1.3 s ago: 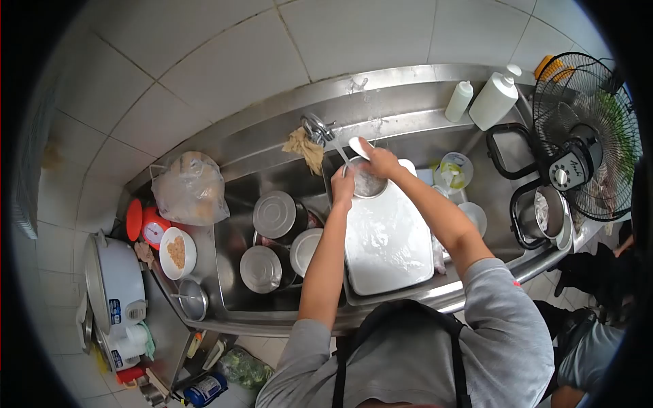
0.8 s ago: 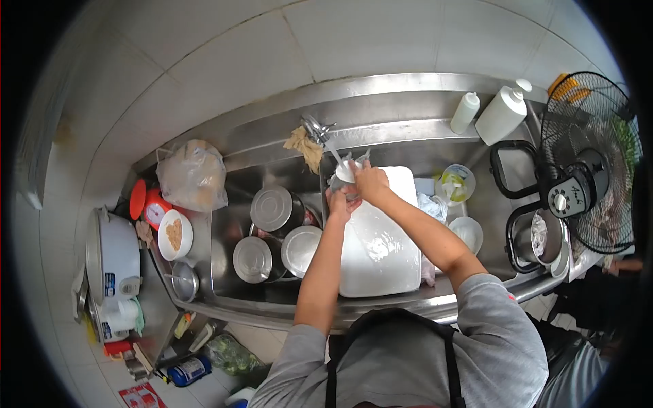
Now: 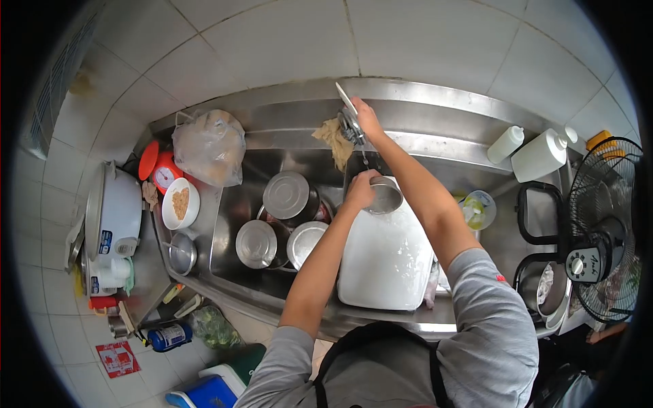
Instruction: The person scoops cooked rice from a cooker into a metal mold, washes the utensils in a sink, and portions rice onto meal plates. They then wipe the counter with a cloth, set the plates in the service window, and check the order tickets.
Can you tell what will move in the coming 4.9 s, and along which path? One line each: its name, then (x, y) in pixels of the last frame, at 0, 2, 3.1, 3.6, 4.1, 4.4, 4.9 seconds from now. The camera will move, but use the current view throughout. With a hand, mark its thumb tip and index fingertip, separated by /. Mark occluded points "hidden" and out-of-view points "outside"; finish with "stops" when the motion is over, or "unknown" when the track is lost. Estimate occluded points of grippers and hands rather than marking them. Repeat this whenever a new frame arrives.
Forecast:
round metal rice mold: (382, 196) (141, 331) (122, 308) (110, 295) (85, 277) (81, 248) (79, 236)
white rice paddle: (348, 101) (144, 311) (105, 228) (101, 238) (107, 233) (102, 229) (97, 177)
left hand: (371, 187)/(380, 177) (144, 336)/(135, 332) (116, 313)/(118, 300) (105, 304)/(106, 289) (79, 286)/(81, 276) (73, 249)/(79, 242) (72, 243)/(77, 229)
right hand: (350, 110)/(351, 105) (144, 309)/(143, 304) (106, 226)/(105, 227) (101, 234)/(100, 237) (107, 231)/(107, 232) (100, 226)/(103, 226) (95, 175)/(95, 176)

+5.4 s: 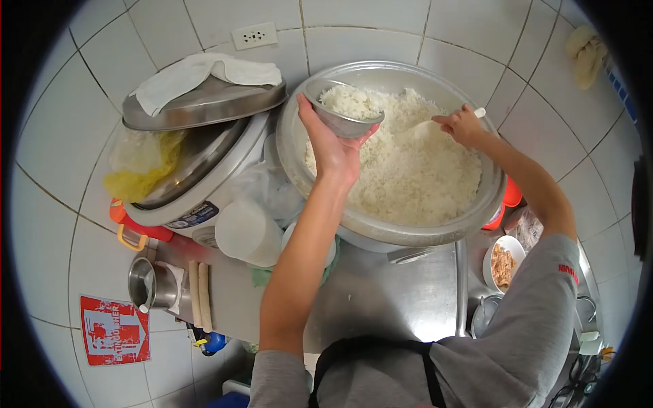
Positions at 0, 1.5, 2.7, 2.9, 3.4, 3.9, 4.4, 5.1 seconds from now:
round metal rice mold: (344, 110) (330, 117) (338, 107) (333, 104) (328, 110) (322, 114) (371, 121) (374, 115)
white rice paddle: (434, 124) (393, 191) (388, 147) (387, 155) (386, 195) (400, 177) (379, 118) (354, 96)
left hand: (297, 95)/(331, 84) (301, 94)/(307, 95) (300, 95)/(331, 86) (296, 93)/(328, 82) (288, 101)/(320, 88) (284, 101)/(316, 93) (336, 95)/(369, 96) (338, 97)/(372, 92)
right hand: (445, 127)/(434, 120) (417, 199)/(407, 189) (413, 157)/(400, 143) (411, 164)/(396, 151) (413, 199)/(395, 189) (428, 184)/(410, 176) (424, 126)/(407, 87) (430, 114)/(411, 109)

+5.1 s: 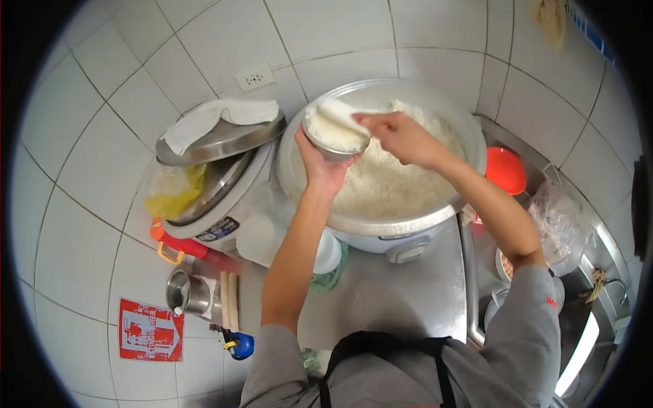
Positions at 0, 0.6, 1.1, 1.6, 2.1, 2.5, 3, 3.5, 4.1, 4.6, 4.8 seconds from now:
round metal rice mold: (336, 133) (337, 126) (333, 137) (349, 145) (330, 136) (222, 220) (209, 387) (213, 360) (267, 393) outside hidden
white rice paddle: (347, 116) (336, 93) (356, 115) (341, 123) (398, 134) (183, 298) (183, 298) (183, 298) (183, 298) hidden hidden
steel rice cooker lid: (221, 139) (221, 139) (221, 139) (221, 139) (221, 139) (221, 139) (221, 139) (177, 150) (364, 158) hidden hidden
white towel: (218, 114) (218, 114) (218, 114) (218, 114) (218, 114) (218, 114) (218, 114) (175, 120) (359, 118) hidden hidden
left hand: (302, 125)/(333, 114) (303, 114)/(332, 107) (299, 132)/(324, 115) (312, 134)/(342, 121) (286, 139)/(315, 116) (194, 239)/(215, 207) (194, 398)/(198, 378) (192, 368)/(203, 348) outside/(255, 376) outside unknown
right hand: (368, 121)/(361, 121) (358, 103)/(351, 104) (369, 123)/(368, 118) (369, 131)/(361, 129) (387, 130)/(382, 131) (222, 217)/(216, 202) (134, 204)/(128, 196) (186, 106)/(174, 99) (365, 103)/(343, 98) (257, 307)/(225, 309) outside

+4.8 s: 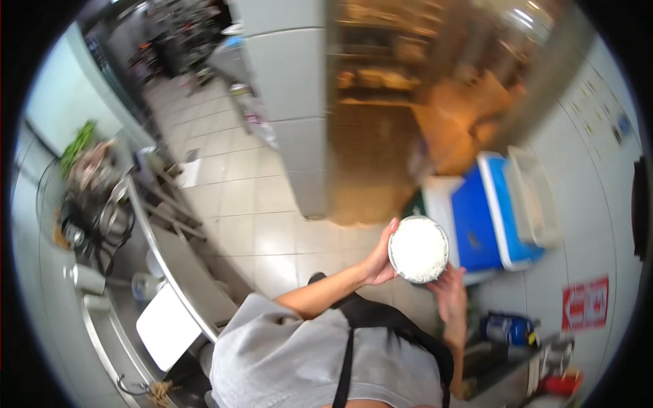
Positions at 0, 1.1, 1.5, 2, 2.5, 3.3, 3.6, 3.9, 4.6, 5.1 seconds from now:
round metal rice mold: (418, 249) (178, 95) (186, 60) (212, 24) (262, 0) (269, 1) outside outside (202, 59) (141, 121)
left hand: (396, 221)/(427, 231) (160, 121)/(163, 123) (165, 85)/(166, 86) (201, 27)/(204, 27) (254, 3)/(258, 6) (263, 3)/(269, 6) (261, 4)/(266, 7) (260, 4)/(265, 6) (236, 8)/(241, 8) (212, 41)/(213, 42)
right hand: (463, 276)/(448, 266) (188, 88)/(176, 94) (194, 55)/(187, 57) (218, 20)/(215, 20) outside (267, 2)/outside outside outside (194, 58)/(197, 62) (142, 118)/(141, 122)

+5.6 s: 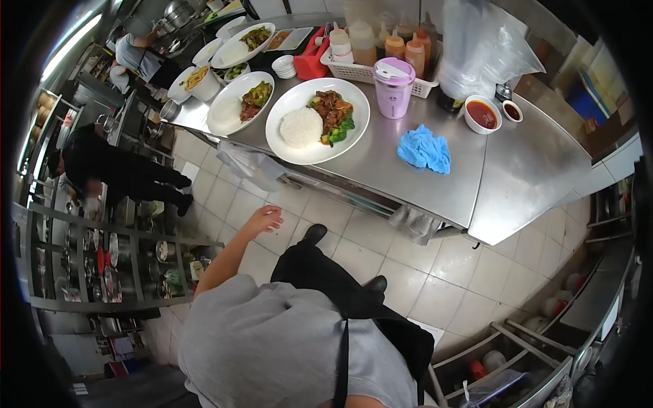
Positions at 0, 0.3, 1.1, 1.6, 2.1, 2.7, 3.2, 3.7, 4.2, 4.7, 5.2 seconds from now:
blue cloth: (423, 150) (423, 150) (329, 95) (409, 158) (438, 163) stops
white plate of rice, meat and broccoli: (317, 121) (317, 121) (302, 153) (304, 144) (300, 128) (297, 121) (299, 121) (305, 122) (308, 124) (296, 125) (298, 128)
squeeze bottle with white label: (341, 47) (341, 47) (341, 47) (341, 47) (337, 43) (268, 49) (265, 35) (274, 17) (315, 27) (319, 62) (334, 76)
left hand: (284, 212)/(286, 209) (278, 153)/(277, 148) (259, 154)/(267, 136) (260, 159)/(266, 143) (269, 154)/(268, 142) (259, 137)/(261, 133) (261, 143)/(267, 134) (267, 145)/(273, 134) (269, 147)/(278, 135) (259, 147)/(268, 134) (262, 152)/(270, 141)
right hand: (512, 392)/(513, 393) (443, 196)/(455, 181) (307, 95)/(304, 85) (377, 137)/(383, 130) (321, 47)/(342, 34) (253, 64)/(246, 65) (258, 39)/(261, 27) (265, 21)/(267, 10) (299, 32)/(314, 14) (315, 65)/(309, 47) (327, 85)/(331, 62)

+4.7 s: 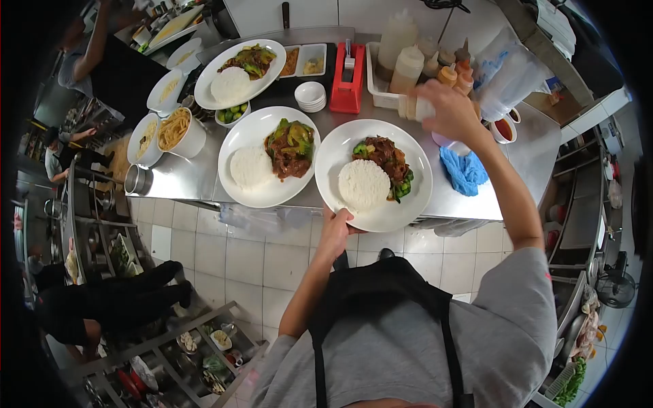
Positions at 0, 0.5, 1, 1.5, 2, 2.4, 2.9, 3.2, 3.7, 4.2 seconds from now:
blue cloth: (464, 170) (464, 170) (464, 170) (447, 162) (469, 182) (464, 205) (458, 231) (464, 233) (480, 261) (492, 285)
white plate of rice, meat and broccoli: (373, 175) (372, 178) (378, 189) (391, 196) (474, 222) (504, 223) (487, 216) (490, 210) (527, 243) (552, 170)
squeeze bottle with white label: (416, 108) (431, 124) (387, 69) (388, 78) stops
left hand: (350, 214)/(340, 192) (348, 217)/(340, 198) (343, 230)/(341, 213) (342, 235)/(346, 217) (410, 244)/(413, 226) (449, 246)/(450, 225) (450, 250)/(442, 230) (445, 236)/(441, 213) (475, 243)/(475, 226) (532, 178)/(527, 164)
right hand: (425, 116)/(415, 92) (441, 141)/(436, 112) (380, 75)/(398, 61) (468, 165)/(473, 161) (507, 211)/(496, 197) (515, 225)/(503, 212) (496, 241)/(486, 222) (501, 243)/(491, 230) (520, 235)/(514, 222) (528, 274)/(525, 272)

